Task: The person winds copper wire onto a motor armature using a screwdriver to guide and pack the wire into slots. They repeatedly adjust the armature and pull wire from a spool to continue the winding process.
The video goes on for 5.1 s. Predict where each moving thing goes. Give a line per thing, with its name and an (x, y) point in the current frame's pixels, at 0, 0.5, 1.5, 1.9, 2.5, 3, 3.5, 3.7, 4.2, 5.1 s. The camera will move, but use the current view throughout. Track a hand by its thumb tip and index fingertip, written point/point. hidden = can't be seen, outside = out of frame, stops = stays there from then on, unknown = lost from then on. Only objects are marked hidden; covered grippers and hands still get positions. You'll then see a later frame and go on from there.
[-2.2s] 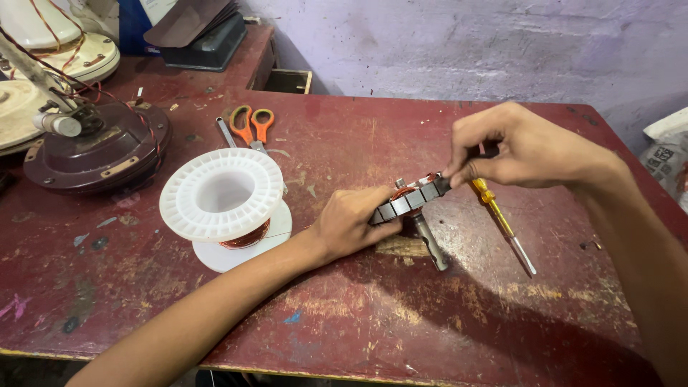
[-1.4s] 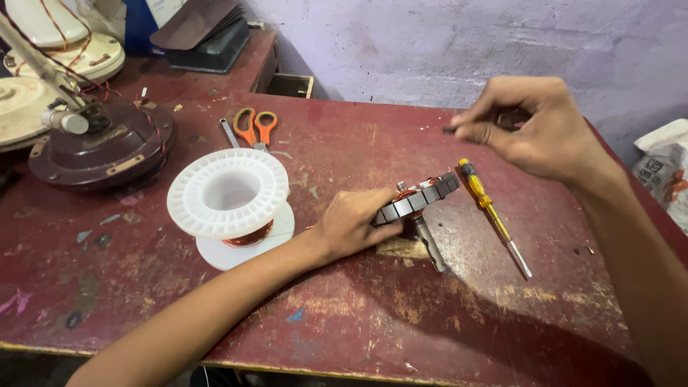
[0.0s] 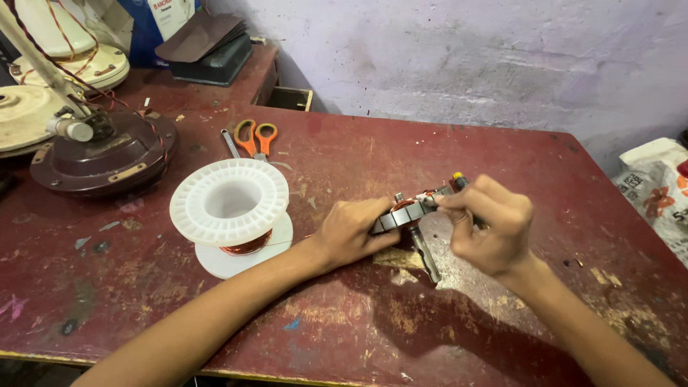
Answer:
dark stick-shaped tool: (456, 211) (468, 197) (468, 213) (472, 209) (462, 196) (463, 200) (478, 188) (467, 198) (467, 218) (469, 204)
right hand: (447, 197)/(444, 201) (458, 188)/(467, 192) (446, 201)/(444, 197) (451, 196)/(454, 197) (444, 190)/(453, 183) (437, 195)/(439, 186) (456, 182)/(457, 174) (453, 192)/(454, 183) (443, 208)/(442, 202) (453, 196)/(450, 192)

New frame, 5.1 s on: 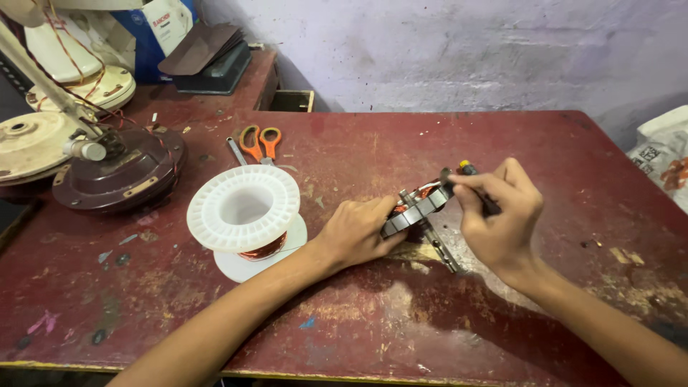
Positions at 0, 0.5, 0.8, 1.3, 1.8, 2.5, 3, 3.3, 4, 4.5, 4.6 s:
dark stick-shaped tool: (475, 192) (465, 214) (457, 216) (437, 201) (439, 194) (436, 196) (450, 216) (469, 201) (473, 198) (461, 208) (461, 208)
right hand: (459, 186)/(455, 182) (444, 211)/(438, 207) (436, 207)/(431, 205) (430, 201)/(433, 187) (432, 198)/(426, 190) (436, 199)/(427, 191) (438, 207)/(429, 207) (448, 189)/(444, 188) (451, 185)/(449, 188) (442, 197)/(439, 192) (440, 207)/(431, 200)

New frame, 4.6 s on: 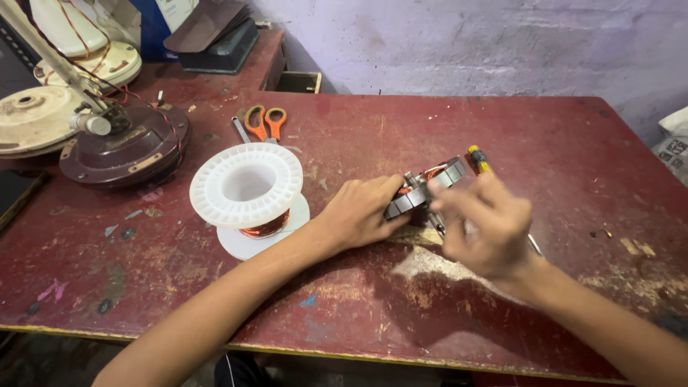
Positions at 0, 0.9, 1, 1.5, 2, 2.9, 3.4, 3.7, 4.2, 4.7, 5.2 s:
dark stick-shaped tool: (470, 193) (467, 200) (452, 210) (455, 211) (451, 200) (443, 181) (479, 180) (423, 204) (442, 207) (475, 185) (479, 171)
right hand: (448, 192)/(439, 185) (451, 189)/(443, 180) (443, 201)/(430, 193) (445, 195)/(439, 191) (441, 197)/(436, 190) (450, 185)/(443, 183) (459, 168)/(460, 171) (444, 205)/(426, 203) (439, 207)/(424, 197) (453, 172)/(454, 166) (462, 161)/(463, 154)

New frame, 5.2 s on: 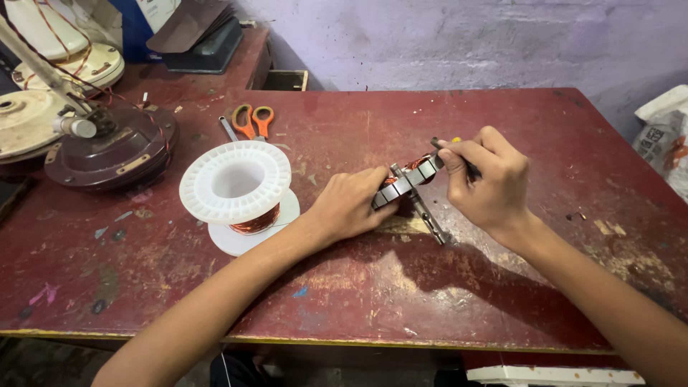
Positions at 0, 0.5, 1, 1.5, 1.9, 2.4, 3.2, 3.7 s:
dark stick-shaped tool: (459, 159) (440, 186) (441, 184) (438, 181) (442, 177) (442, 174) (443, 179) (419, 172)
right hand: (443, 150)/(444, 143) (422, 176)/(420, 164) (421, 173)/(421, 162) (419, 172)/(420, 162) (425, 165)/(425, 158) (426, 166)/(425, 160) (431, 167)/(425, 161) (425, 172)/(415, 164)

